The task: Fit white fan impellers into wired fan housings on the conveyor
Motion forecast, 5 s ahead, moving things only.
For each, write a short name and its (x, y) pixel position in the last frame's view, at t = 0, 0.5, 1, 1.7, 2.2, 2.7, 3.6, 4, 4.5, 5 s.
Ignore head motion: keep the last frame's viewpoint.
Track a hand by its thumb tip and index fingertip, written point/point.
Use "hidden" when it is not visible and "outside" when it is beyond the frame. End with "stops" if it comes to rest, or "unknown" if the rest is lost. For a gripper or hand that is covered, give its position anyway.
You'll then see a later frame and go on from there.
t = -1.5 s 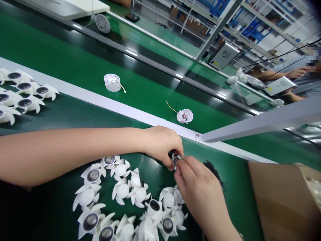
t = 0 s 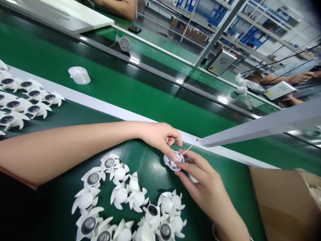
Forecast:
white round fan housing with wire: (176, 161) (175, 160) (175, 176) (147, 93) stops
white fan impeller: (133, 181) (133, 181) (133, 181) (154, 166) (170, 161) (172, 168) (170, 167) (171, 167) (173, 162) (173, 162)
left hand: (175, 162)/(180, 148) (179, 160)/(177, 148) (156, 182)/(164, 161) (154, 168)/(159, 174) (166, 168)/(172, 166) (163, 174)/(180, 164) (162, 176)/(178, 163) (163, 175)/(177, 162) (176, 148)/(177, 137) (185, 138)/(174, 127)
right hand: (182, 171)/(176, 166) (181, 167)/(175, 163) (180, 176)/(175, 172) (206, 177)/(202, 184) (205, 178)/(204, 187) (182, 173)/(179, 175) (174, 173)/(171, 171) (177, 177)/(173, 169) (203, 157)/(198, 159) (203, 160)/(196, 165)

